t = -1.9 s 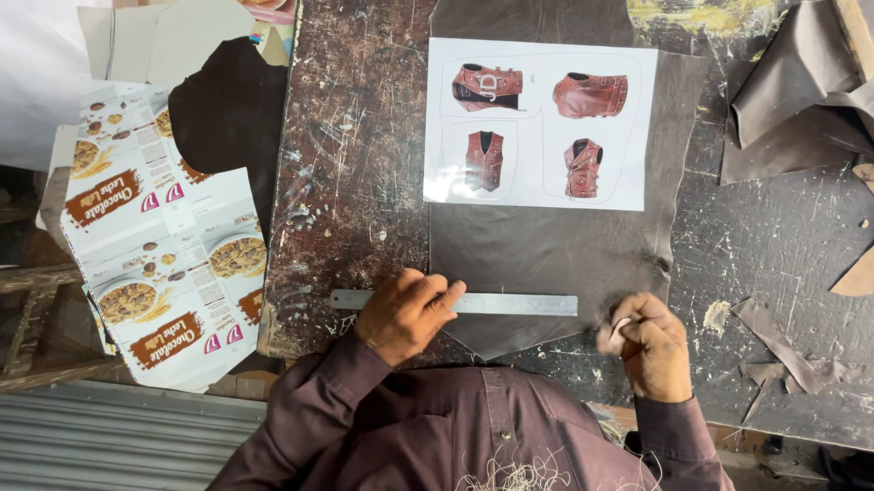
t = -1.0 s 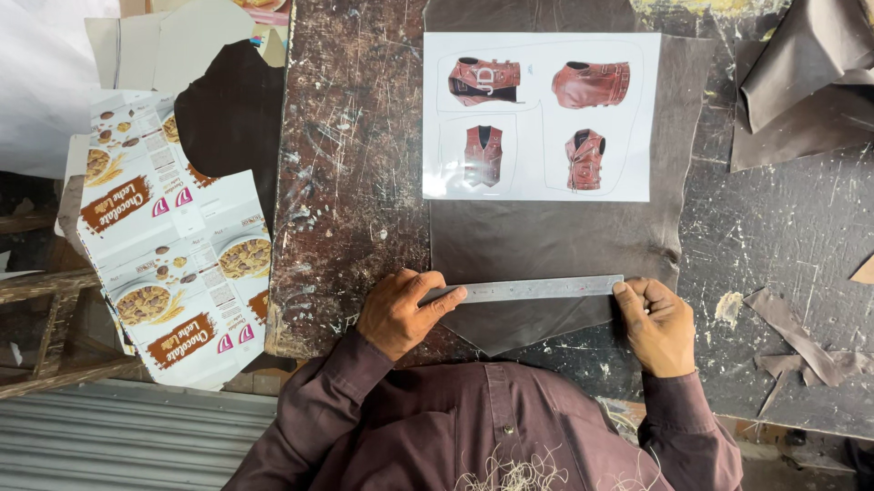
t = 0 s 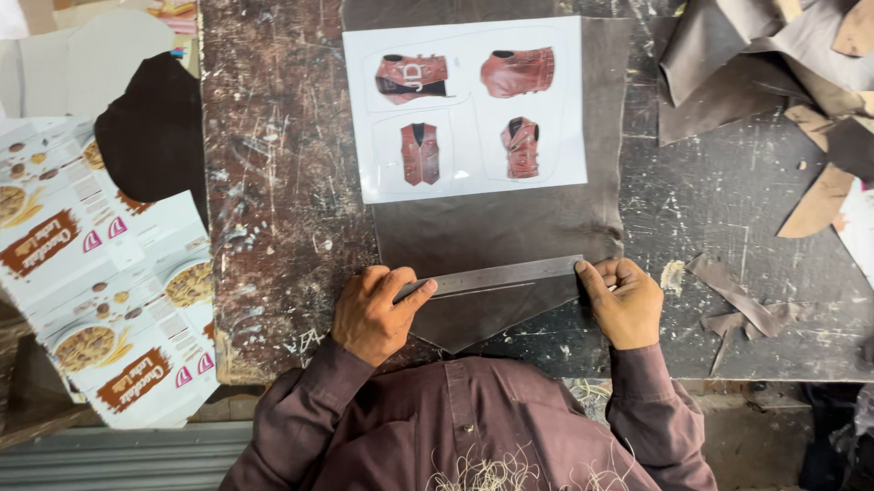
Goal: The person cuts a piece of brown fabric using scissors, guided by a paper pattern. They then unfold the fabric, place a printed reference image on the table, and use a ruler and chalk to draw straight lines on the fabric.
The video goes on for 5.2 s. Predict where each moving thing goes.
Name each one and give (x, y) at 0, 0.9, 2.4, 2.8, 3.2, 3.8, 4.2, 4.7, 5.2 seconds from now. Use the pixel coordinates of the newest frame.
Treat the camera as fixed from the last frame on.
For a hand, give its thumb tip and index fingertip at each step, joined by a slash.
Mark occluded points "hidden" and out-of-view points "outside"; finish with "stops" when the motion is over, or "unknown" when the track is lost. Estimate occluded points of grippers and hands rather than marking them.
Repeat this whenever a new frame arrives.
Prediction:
steel ruler: (471, 280) (475, 280) (377, 274) (363, 290) (354, 297) (348, 304) (333, 308) (325, 306) (307, 310)
beige tailor's chalk: hidden hidden hidden hidden hidden (516, 281) (515, 289) (521, 282) (534, 277)
left hand: (414, 300)/(433, 285) (415, 300)/(436, 283) (332, 303)/(332, 268) (328, 311)/(328, 278) (335, 311)/(346, 286) (339, 309)/(361, 298) (327, 313)/(349, 302) (314, 315)/(340, 303) (306, 318)/(324, 302)
right hand: (589, 266)/(595, 279) (586, 272)/(592, 257) (496, 309)/(461, 279) (497, 300)/(476, 279) (463, 292)/(461, 274) (507, 289)/(502, 254) (508, 295)/(509, 272) (514, 291)/(518, 268) (528, 285)/(532, 262)

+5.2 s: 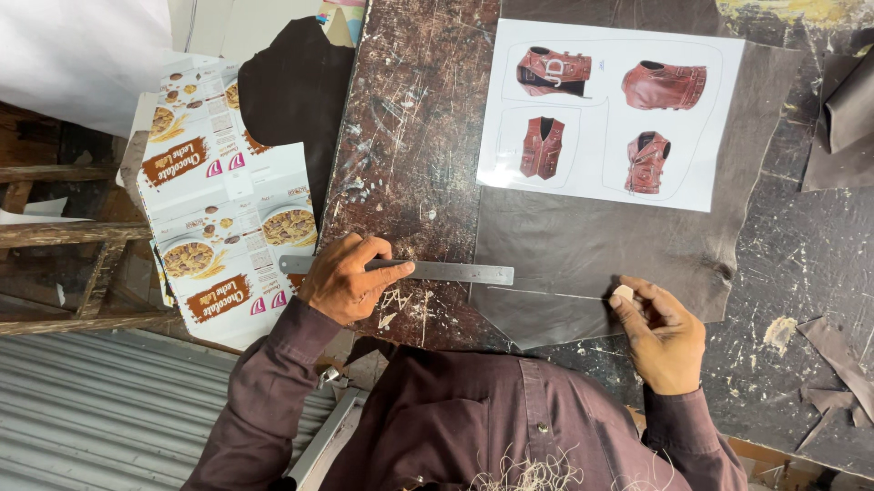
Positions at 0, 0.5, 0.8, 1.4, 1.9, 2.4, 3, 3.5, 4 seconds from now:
steel ruler: (397, 270) (427, 274) (434, 275) (428, 274) (421, 274) (419, 274) (418, 273) (418, 272) (420, 220)
beige tailor's chalk: (623, 295) (631, 294) (632, 294) (630, 294) (591, 299) (565, 294) (547, 278) (599, 255) hidden
printed sheet with vest pictures: (608, 115) (608, 115) (608, 115) (608, 115) (608, 115) (608, 115) (608, 115) (608, 115) (666, 22)
left hand: (393, 278)/(416, 267) (422, 278)/(444, 272) (423, 277)/(450, 273) (418, 278)/(444, 272) (412, 279)/(437, 271) (409, 276)/(436, 271) (417, 277)/(435, 269) (412, 279)/(435, 271) (412, 227)/(436, 219)
right hand: (615, 300)/(624, 279) (625, 300)/(635, 278) (625, 299)/(635, 278) (625, 301)/(634, 280) (590, 308)/(597, 285) (567, 300)/(570, 285) (545, 283)/(552, 262) (598, 257)/(595, 243) (617, 120)/(633, 93)

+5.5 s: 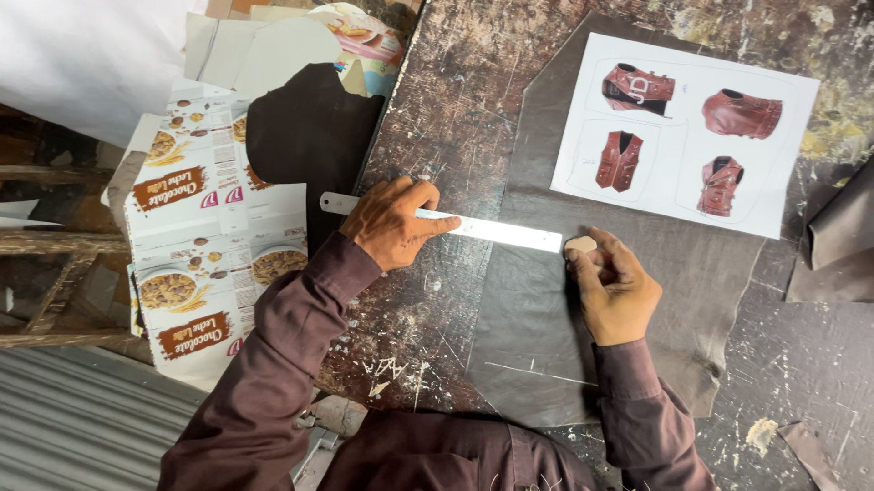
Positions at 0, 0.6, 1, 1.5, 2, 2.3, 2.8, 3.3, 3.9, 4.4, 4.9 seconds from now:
steel ruler: (440, 222) (440, 229) (506, 298) (522, 319) (536, 311) stops
beige tailor's chalk: (580, 245) (576, 261) (597, 359) (582, 388) (583, 385) (579, 385) (577, 380) (583, 296) (572, 240) (538, 390) hidden
left hand: (432, 231)/(458, 225) (432, 237)/(457, 228) (510, 336)/(517, 303) (513, 355)/(537, 255) (529, 350)/(551, 255) (524, 351)/(554, 265) (527, 351)/(548, 249) (528, 354)/(549, 248) (528, 350)/(549, 248) (527, 350)/(548, 248) (543, 338)/(504, 314)
right hand: (576, 255)/(590, 230) (578, 271)/(592, 243) (594, 367)/(610, 341) (581, 397)/(595, 370) (580, 395)/(591, 367) (576, 394)/(585, 366) (575, 389)/(585, 362) (582, 304)/(594, 279) (569, 246)/(579, 227) (542, 394)/(548, 367) (616, 407)/(610, 394)

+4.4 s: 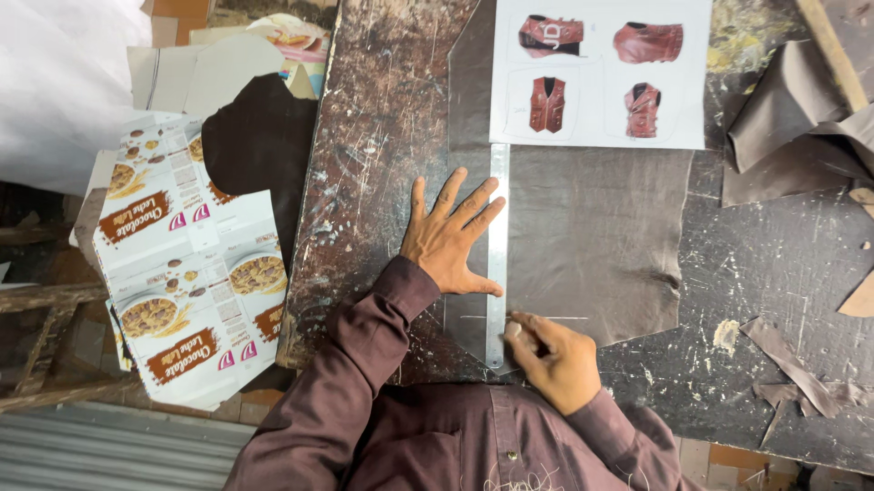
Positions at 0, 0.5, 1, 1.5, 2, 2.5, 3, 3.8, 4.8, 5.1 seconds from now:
steel ruler: (497, 255) (496, 256) (484, 239) (492, 248) (474, 262) (399, 215) (395, 237) stops
beige tailor's chalk: (512, 330) hidden hidden hidden hidden hidden hidden hidden (759, 317) (630, 312)
printed sheet with vest pictures: (599, 74) (599, 74) (599, 74) (599, 74) (599, 74) (599, 72) (622, 228) (613, 239) stops
left hand: (498, 298)/(499, 199) (512, 285)/(471, 269) (474, 280)/(453, 267) (479, 276)/(465, 273) (433, 286)/(429, 274) (407, 275)/(400, 248) (521, 292)/(527, 244) (515, 302)/(518, 253) stops
right hand: (515, 333)/(518, 308) (591, 337)/(584, 327) (677, 361)/(682, 357) (674, 362)/(679, 356) (696, 328)/(698, 326) (688, 119)/(695, 123) (714, 293)/(717, 288) (696, 306)/(699, 301) (735, 314)/(754, 294) (629, 313)/(631, 299)

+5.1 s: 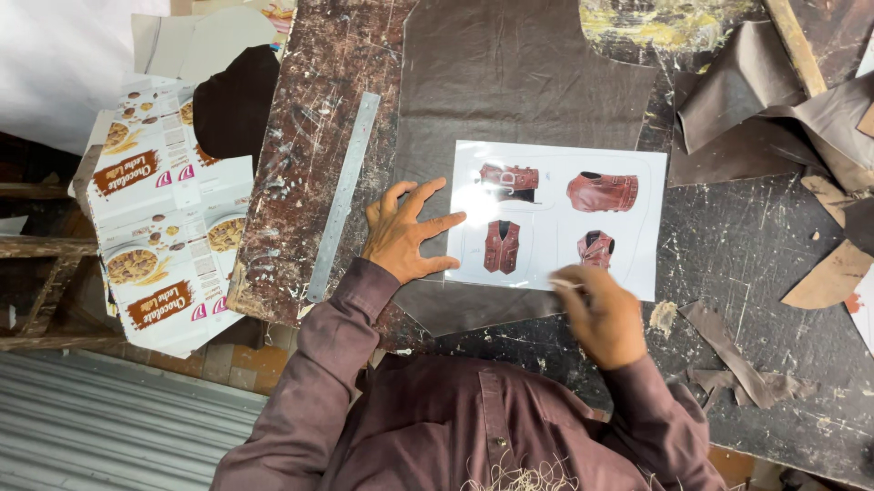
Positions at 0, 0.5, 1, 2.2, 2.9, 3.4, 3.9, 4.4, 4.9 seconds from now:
steel ruler: (343, 198) (343, 198) (343, 198) (343, 198) (343, 198) (348, 181) (427, 241) (452, 273) (446, 272)
printed sheet with vest pictures: (556, 218) (555, 218) (555, 218) (557, 219) (555, 223) (806, 187) stops
left hand: (455, 272)/(462, 224) (457, 273)/(463, 224) (456, 272)/(463, 224) (456, 271)/(463, 218) (455, 267)/(459, 220) (349, 214)/(324, 212) (384, 247)/(388, 239) (439, 284)/(443, 266) (416, 281)/(423, 268)
right hand: (563, 286)/(566, 272) (523, 295)/(513, 283) (526, 300)/(520, 286) (571, 303)/(560, 285) (646, 287)/(648, 298) (793, 332)/(811, 337) (655, 328)/(666, 314) (556, 292)/(556, 274) (556, 294)/(560, 276)

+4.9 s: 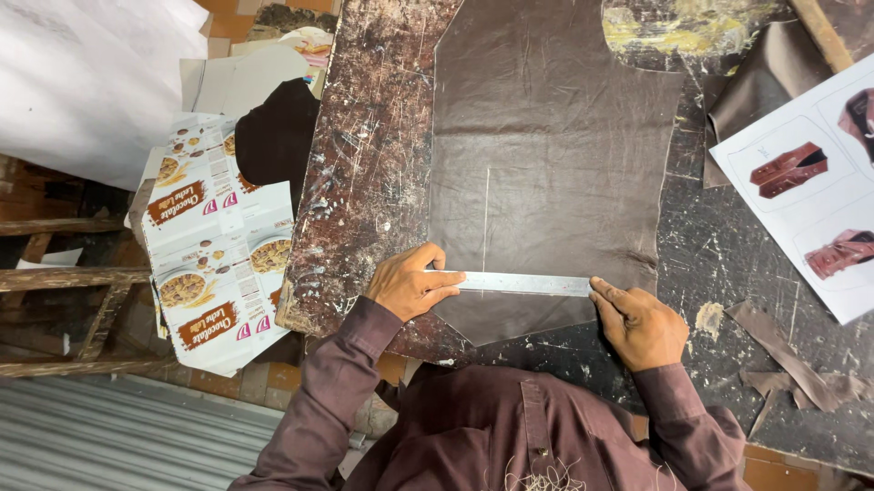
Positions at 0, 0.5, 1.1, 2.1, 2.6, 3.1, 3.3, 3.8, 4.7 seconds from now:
steel ruler: (485, 281) (497, 282) (504, 283) (497, 280) (493, 280) (498, 277) (499, 277) (507, 282) (504, 282)
beige tailor's chalk: hidden hidden hidden hidden (699, 318) (702, 317) (701, 318) (701, 318) (613, 290)
printed sheet with vest pictures: (830, 184) (830, 184) outside (783, 163) stops
right hand: (596, 299)/(598, 281) (663, 314)/(667, 306) outside (765, 294)/(787, 289) (694, 310)/(707, 295) (698, 311)/(702, 299) (698, 311)/(701, 299) (698, 312)/(701, 300) (615, 300)/(627, 286)

